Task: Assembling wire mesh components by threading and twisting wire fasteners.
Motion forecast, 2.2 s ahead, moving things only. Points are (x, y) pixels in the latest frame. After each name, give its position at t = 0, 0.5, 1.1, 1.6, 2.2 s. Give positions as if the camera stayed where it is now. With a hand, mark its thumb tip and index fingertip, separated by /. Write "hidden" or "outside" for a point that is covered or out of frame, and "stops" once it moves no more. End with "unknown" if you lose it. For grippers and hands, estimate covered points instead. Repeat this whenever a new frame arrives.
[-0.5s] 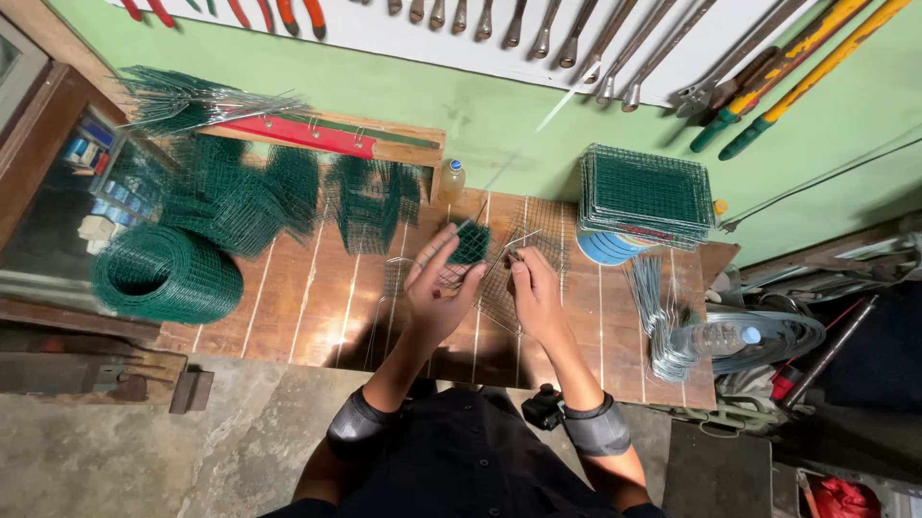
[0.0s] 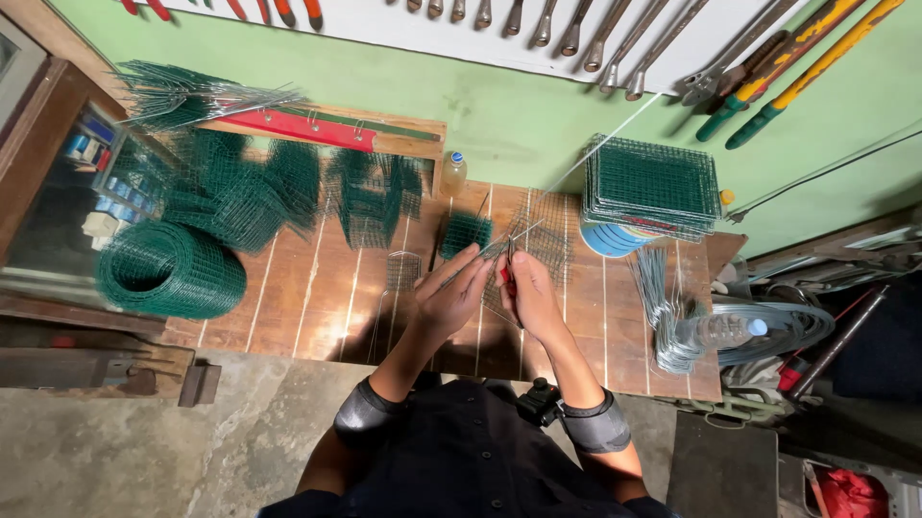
long bent silver wire: (568, 176) (512, 153) (519, 154) (533, 167) (538, 171)
red-handled pliers: (509, 270) (516, 272) (532, 267) (537, 270) (545, 272)
left hand: (488, 264)/(480, 257) (489, 267)/(462, 225) (495, 277)/(470, 218) (497, 283)/(472, 241) (499, 289)/(482, 228)
right hand: (520, 253)/(501, 279) (525, 261)/(512, 280) (527, 271)/(528, 258) (536, 273)/(532, 263) (534, 275)/(537, 268)

